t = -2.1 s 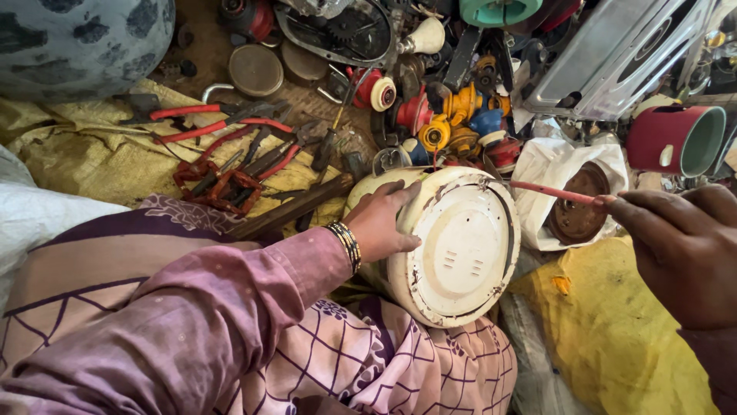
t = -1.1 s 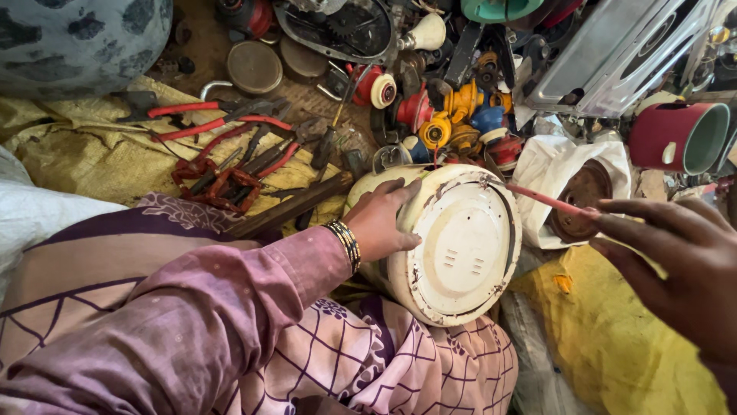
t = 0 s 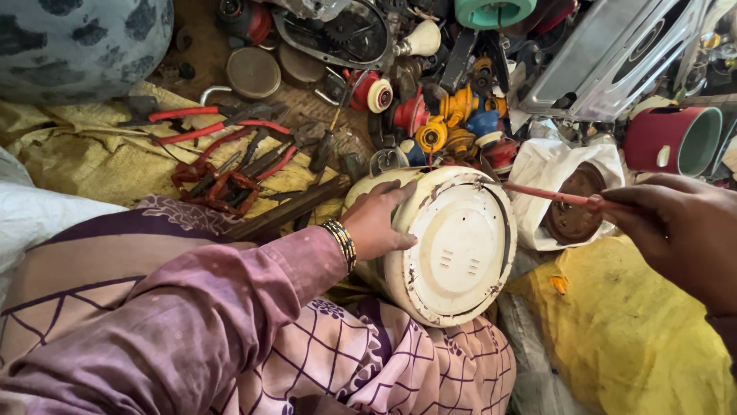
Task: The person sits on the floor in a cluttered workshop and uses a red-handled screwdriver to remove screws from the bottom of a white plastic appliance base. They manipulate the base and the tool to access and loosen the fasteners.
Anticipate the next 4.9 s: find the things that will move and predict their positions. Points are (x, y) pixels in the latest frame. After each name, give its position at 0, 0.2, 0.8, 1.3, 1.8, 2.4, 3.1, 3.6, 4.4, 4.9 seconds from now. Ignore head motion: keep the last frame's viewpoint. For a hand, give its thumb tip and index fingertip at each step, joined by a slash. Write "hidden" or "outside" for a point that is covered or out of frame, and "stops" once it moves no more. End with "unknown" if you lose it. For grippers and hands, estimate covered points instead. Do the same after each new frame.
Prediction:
right hand: (604, 207)/(607, 196) (597, 217)/(601, 195) (599, 226)/(598, 210) (598, 227)/(596, 210) (602, 227)/(600, 210) (601, 229)/(599, 213) (601, 220)/(585, 196) (605, 203)/(614, 181) (599, 209)/(616, 205) (605, 207)/(613, 178)

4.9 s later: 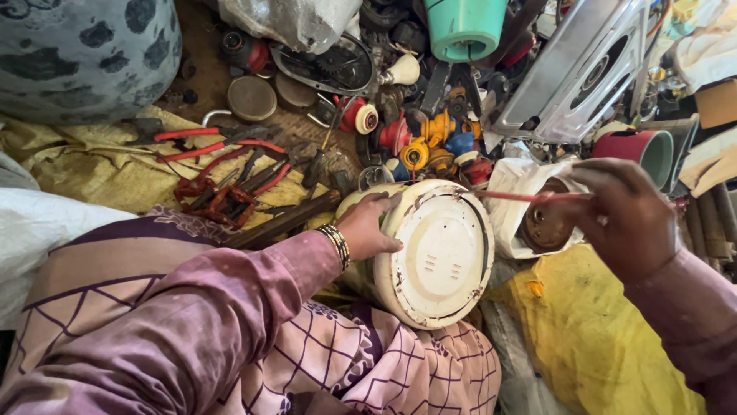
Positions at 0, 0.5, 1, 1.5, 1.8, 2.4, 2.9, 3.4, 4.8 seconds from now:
red-handled screwdriver: (537, 198) (534, 203) (537, 199) (538, 199) (541, 200) (541, 202) (542, 201) (536, 198) (520, 209)
right hand: (561, 203)/(567, 178) (560, 213)/(563, 191) (568, 213)/(574, 183) (571, 217)/(574, 191) (578, 218)/(582, 182) (573, 209)/(578, 191) (577, 215)/(585, 195) (559, 215)/(568, 194) (570, 229)/(573, 210)

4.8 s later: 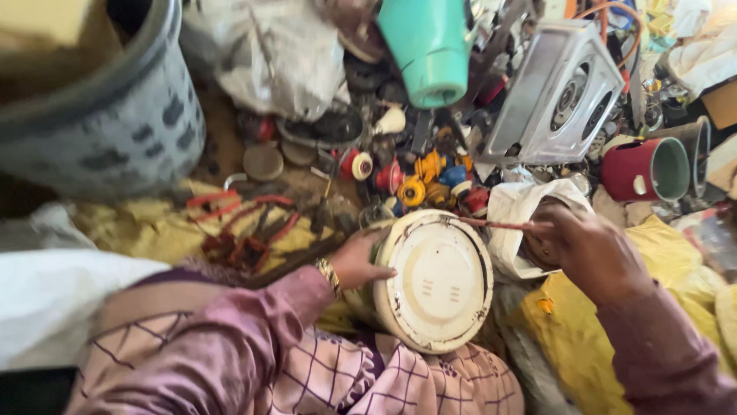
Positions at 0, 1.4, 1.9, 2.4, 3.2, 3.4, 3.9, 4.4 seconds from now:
red-handled screwdriver: (501, 225) (464, 264) (461, 263) (458, 265) (456, 268) (462, 268) (481, 218) (466, 215)
left hand: (393, 275)/(390, 227) (429, 207)/(435, 204) (430, 205)/(435, 199) (434, 202)/(440, 197) (426, 212)/(424, 201) (424, 210)/(425, 204) (423, 212)/(427, 209) (424, 218)/(440, 214)
right hand: (550, 237)/(548, 219) (451, 293)/(453, 291) (447, 291)/(449, 291) (445, 292)/(445, 294) (445, 292)/(444, 295) (452, 291)/(452, 292) (452, 234)/(450, 230) (433, 232)/(433, 226)

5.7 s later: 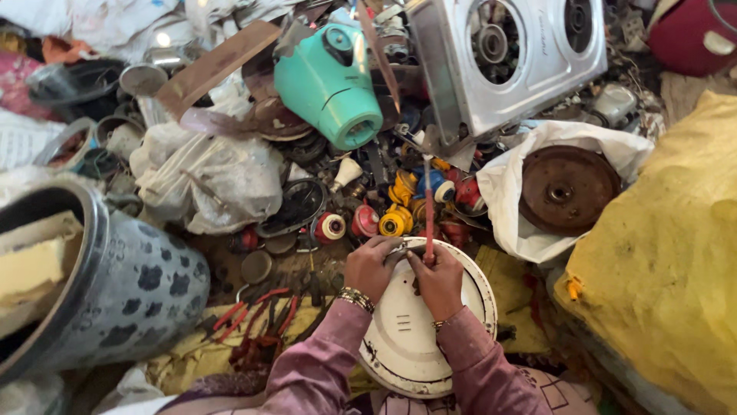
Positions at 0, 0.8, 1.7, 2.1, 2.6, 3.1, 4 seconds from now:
red-handled screwdriver: (430, 216) (396, 238) (410, 226) (412, 228) (414, 228) (420, 231) (449, 288)
left hand: (401, 254)/(400, 239) (395, 253)/(399, 245) (396, 252)/(396, 247) (398, 254)/(397, 249) (394, 265)/(400, 258) stops
right hand: (408, 254)/(413, 256) (405, 273)/(412, 270) (408, 262)/(419, 262) (410, 264)/(418, 262) (412, 266)/(419, 262) (430, 278)/(436, 252) (477, 327)/(470, 296)

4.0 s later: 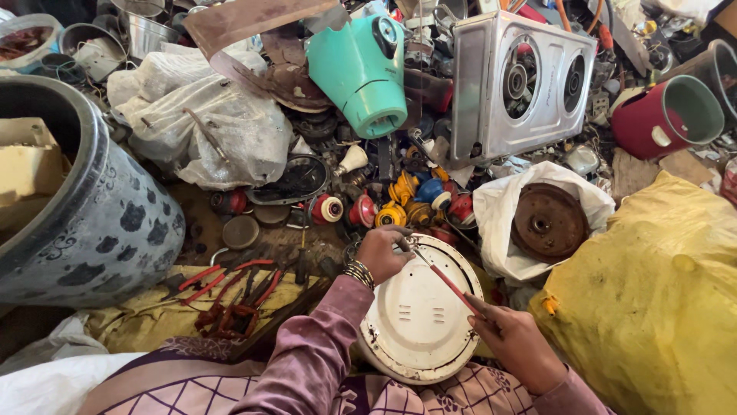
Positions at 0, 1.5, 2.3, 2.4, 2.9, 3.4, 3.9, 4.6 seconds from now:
red-handled screwdriver: (449, 284) (439, 290) (431, 309) (441, 311) (436, 290) (431, 290) (441, 290) (443, 268)
left hand: (412, 257)/(406, 252) (412, 254)/(403, 243) (402, 237)/(399, 230) (401, 236)/(399, 229) (408, 231)/(398, 223) (414, 233)/(395, 221) (408, 241)/(403, 227) (409, 241)/(404, 230)
right hand: (470, 322)/(468, 295) (451, 326)/(452, 298) (439, 333)/(431, 316) (440, 334)/(442, 311) (436, 327)/(444, 297) (432, 329)/(440, 299) (441, 322)/(444, 296) (461, 295)/(450, 277)

